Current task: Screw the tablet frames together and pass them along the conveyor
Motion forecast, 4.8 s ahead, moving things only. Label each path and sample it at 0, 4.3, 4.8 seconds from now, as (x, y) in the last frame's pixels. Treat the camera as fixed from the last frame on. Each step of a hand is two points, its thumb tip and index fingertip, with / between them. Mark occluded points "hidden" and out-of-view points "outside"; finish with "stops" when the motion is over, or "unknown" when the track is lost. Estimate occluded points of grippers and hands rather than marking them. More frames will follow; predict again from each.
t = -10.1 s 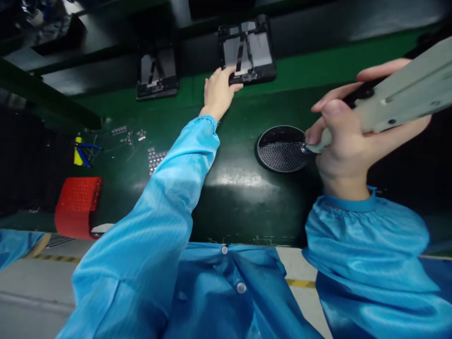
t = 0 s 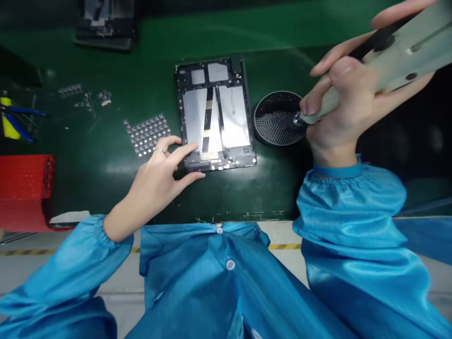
black tablet frame with silver panels: (215, 115) (201, 120) (201, 119)
left hand: (195, 171)/(196, 143) (192, 151)/(192, 139) (193, 150)/(186, 141)

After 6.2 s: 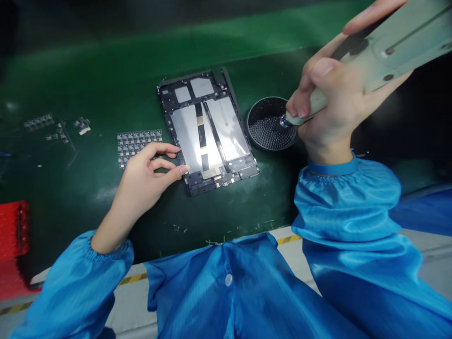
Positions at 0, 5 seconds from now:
pale grey electric screwdriver: (378, 57) (185, 128)
black tablet frame with silver panels: (207, 131) (176, 156)
left hand: (190, 168)/(177, 153) (193, 174)/(198, 168)
right hand: (321, 67)/(340, 30) (150, 157)/(132, 98)

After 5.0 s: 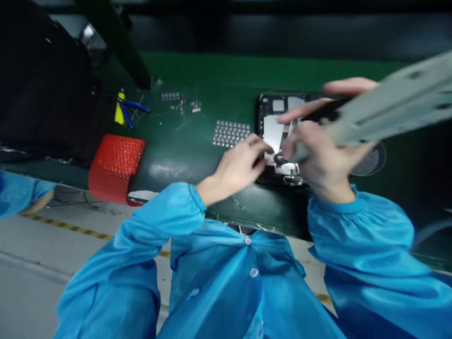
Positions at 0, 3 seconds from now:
pale grey electric screwdriver: (371, 111) outside
black tablet frame with silver panels: (290, 138) (299, 18)
left hand: (267, 164)/(272, 161) (284, 202)/(269, 166)

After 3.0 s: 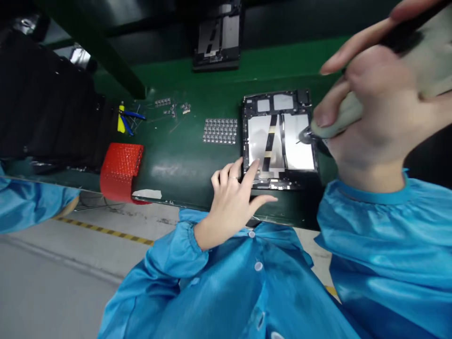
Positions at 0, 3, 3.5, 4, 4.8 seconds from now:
pale grey electric screwdriver: (395, 75) hidden (269, 128) outside outside
black tablet frame with silver panels: (279, 141) (265, 138) (267, 139) (277, 138) (280, 136)
left hand: (271, 191)/(255, 158) (249, 164)/(251, 146) (250, 163)/(249, 147) (249, 163)/(241, 148) (248, 164)/(240, 138)

